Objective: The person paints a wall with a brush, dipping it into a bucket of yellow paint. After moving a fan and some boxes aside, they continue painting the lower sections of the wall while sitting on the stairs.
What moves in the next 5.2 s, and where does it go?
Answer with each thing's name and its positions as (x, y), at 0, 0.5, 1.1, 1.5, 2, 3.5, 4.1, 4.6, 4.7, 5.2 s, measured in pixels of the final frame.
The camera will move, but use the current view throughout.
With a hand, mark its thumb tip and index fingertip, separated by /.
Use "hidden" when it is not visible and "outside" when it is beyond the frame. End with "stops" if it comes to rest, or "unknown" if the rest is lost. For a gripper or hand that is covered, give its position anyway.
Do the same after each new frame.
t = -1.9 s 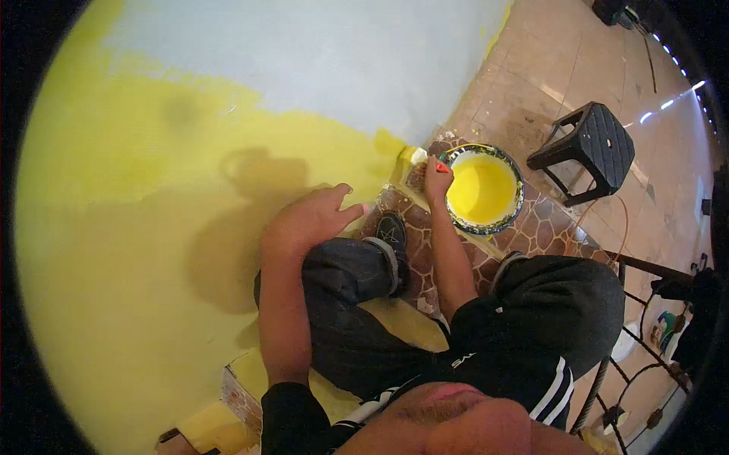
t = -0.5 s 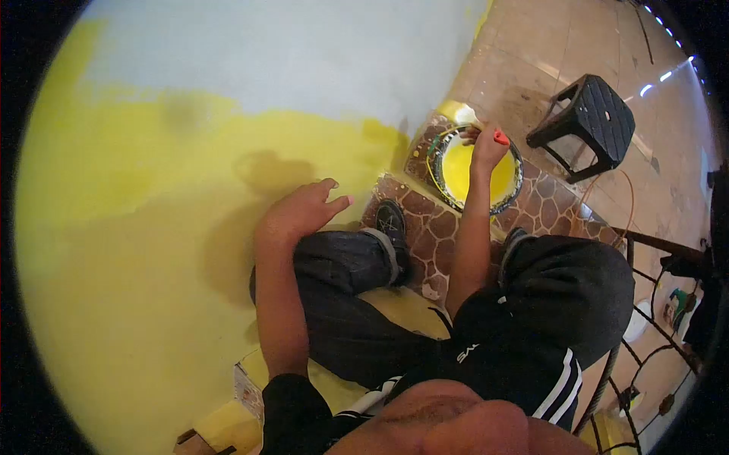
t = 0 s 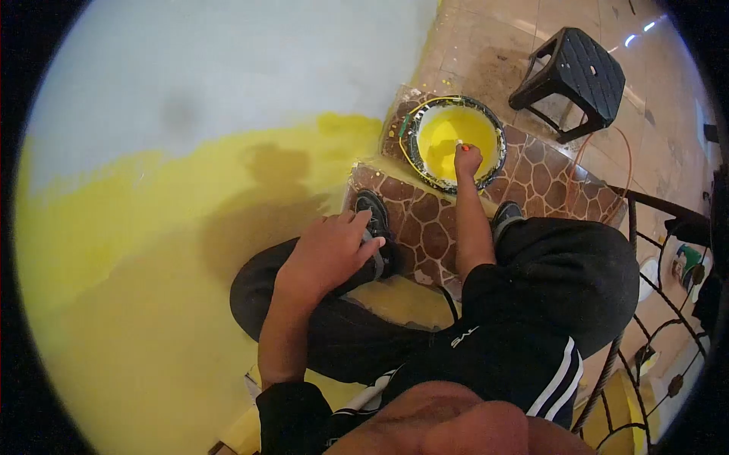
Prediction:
paintbrush with orange-tipped handle: (460, 144) (464, 140) (435, 169) (438, 162) (477, 174) (373, 118) (352, 135) (341, 137) (331, 139) (346, 126)
left hand: (378, 241)/(364, 219) (368, 234)/(351, 219) (368, 262)/(352, 243) (363, 271)/(348, 250) (362, 261)/(345, 243) (306, 201)/(304, 196) (318, 217)/(319, 217) (321, 227)/(323, 227) stops
right hand: (459, 144)/(462, 148) (463, 137)/(464, 146) (435, 165)/(443, 169) (442, 152)/(446, 168) (479, 158)/(484, 162) (393, 119)/(381, 115) (362, 135)/(363, 136) (349, 135)/(352, 139) (341, 135)/(344, 141) (354, 124)/(358, 129)

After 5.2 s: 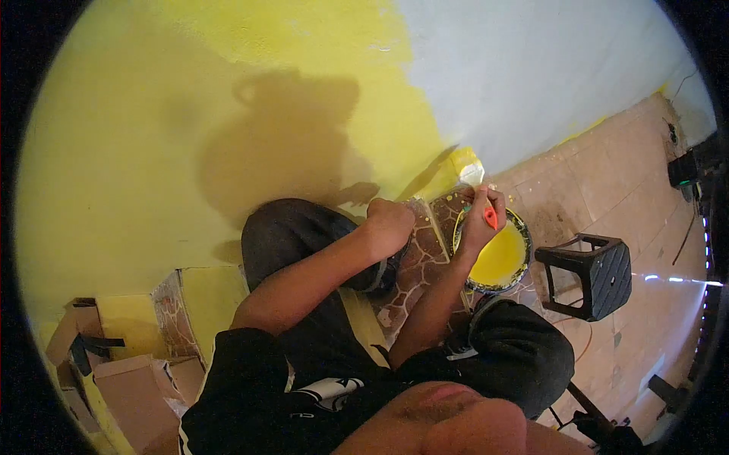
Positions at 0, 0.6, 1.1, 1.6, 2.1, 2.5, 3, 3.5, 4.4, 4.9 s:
paintbrush with orange-tipped handle: (477, 183) (463, 166) (462, 174) (465, 177) (463, 150) (463, 153) (473, 177) (456, 142) (464, 161) (451, 101)
right hand: (484, 188)/(481, 193) (475, 173)/(470, 176) (471, 182)/(467, 185) (474, 182)/(469, 188) (479, 158)/(471, 162) (475, 161)/(469, 168) (483, 180)/(479, 186) (475, 153)/(466, 155) (473, 167)/(469, 172) (472, 113)/(465, 116)

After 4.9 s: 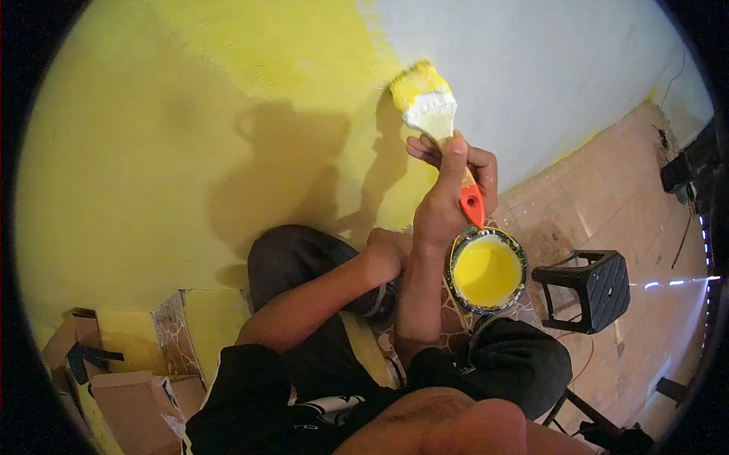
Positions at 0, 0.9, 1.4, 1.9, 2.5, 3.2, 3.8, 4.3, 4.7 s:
paintbrush with orange-tipped handle: (441, 133) (461, 188) (442, 132) (451, 167) (448, 171) (439, 158) (448, 171) (458, 123) (439, 161)
left hand: (404, 259)/(403, 257) (397, 257)/(400, 255) (410, 256)/(405, 252) (403, 260)/(400, 257) (396, 257)/(392, 255) (397, 258)/(393, 256) (395, 260)/(391, 255) (411, 237)/(412, 234) (388, 246)/(386, 246)
right hand: (459, 143)/(454, 146) (472, 190)/(467, 196) (463, 140)/(451, 145) (460, 174)/(457, 179) (456, 172)/(451, 178) (446, 169)/(442, 171) (457, 174)/(452, 180) (467, 150)/(473, 142) (440, 175)/(447, 170)

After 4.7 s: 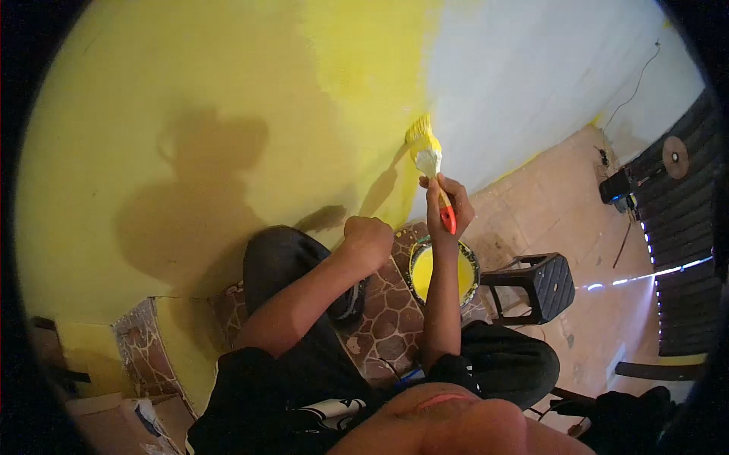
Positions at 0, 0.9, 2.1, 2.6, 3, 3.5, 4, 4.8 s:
paintbrush with orange-tipped handle: (432, 172) (475, 130) (459, 117) (430, 184) (447, 144) (425, 181) (464, 242) (437, 284)
left hand: (378, 244)/(374, 245) (378, 247)/(377, 247) (379, 248)/(377, 247) (385, 246)/(382, 244) (384, 245)/(381, 244) (381, 246)/(378, 246) (383, 253)/(373, 247) (397, 260)/(379, 256)
right hand: (433, 183)/(438, 179) (469, 149)/(473, 140) (465, 138)/(465, 128) (434, 200)/(436, 193) (449, 157)/(454, 147) (429, 198)/(429, 190) (470, 237)/(466, 241) (440, 282)/(438, 286)

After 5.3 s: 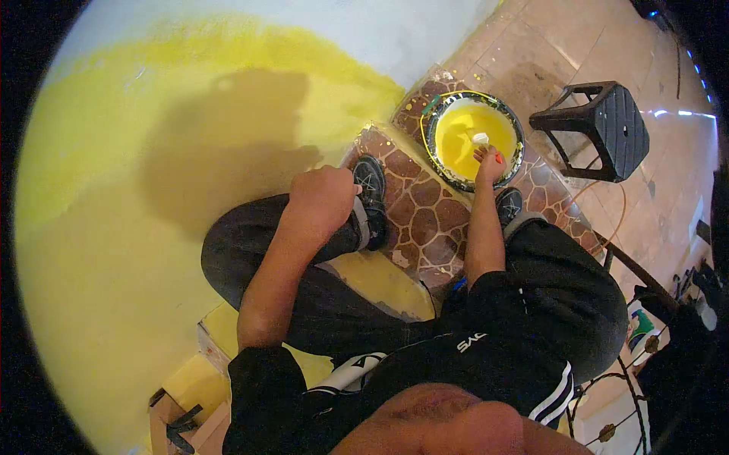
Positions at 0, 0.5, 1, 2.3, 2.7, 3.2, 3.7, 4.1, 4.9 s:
paintbrush with orange-tipped handle: (484, 143) (480, 135) (486, 132) (453, 140) (452, 139) (461, 142) (458, 143) (463, 144) (497, 133)
left hand: (357, 190)/(338, 192) (358, 190)/(338, 192) (359, 190)/(336, 191) (359, 188)/(337, 190) (358, 189)/(338, 191) (359, 189)/(339, 189) (362, 190)/(341, 192) (368, 195)/(351, 195) (400, 201)/(403, 184)
right hand: (491, 146)/(489, 146) (495, 147)/(485, 142) (496, 145)/(489, 141) (455, 139)/(458, 138) (457, 138)/(457, 138) (476, 149)/(469, 149) (473, 152)/(466, 152) (477, 151)/(471, 152) (508, 157)/(502, 146)

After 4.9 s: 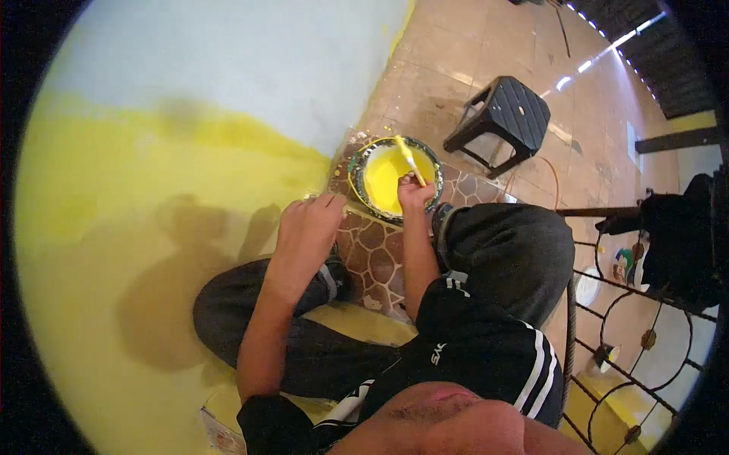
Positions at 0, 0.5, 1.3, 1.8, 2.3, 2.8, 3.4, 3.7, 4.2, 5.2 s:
paintbrush with orange-tipped handle: (411, 162) (403, 135) (272, 128) (263, 127) (217, 111) (111, 39) (96, 69) (163, 100) (233, 121) hidden
left hand: (341, 218)/(339, 205) (268, 214)/(261, 216) (258, 218)/(245, 228) (252, 216)/(242, 228) (262, 221)/(249, 224) (258, 209)/(247, 222) (259, 218)/(248, 220) (259, 218)/(248, 220) (264, 217)/(251, 219) (262, 211)/(253, 226)
right hand: (427, 177)/(419, 171) (425, 146)/(412, 141) (286, 124)/(284, 123) (276, 120)/(272, 122) (227, 97)/(229, 100) (114, 19)/(125, 21) (104, 50)/(109, 59) (173, 82)/(174, 92) (238, 109)/(241, 116) unknown

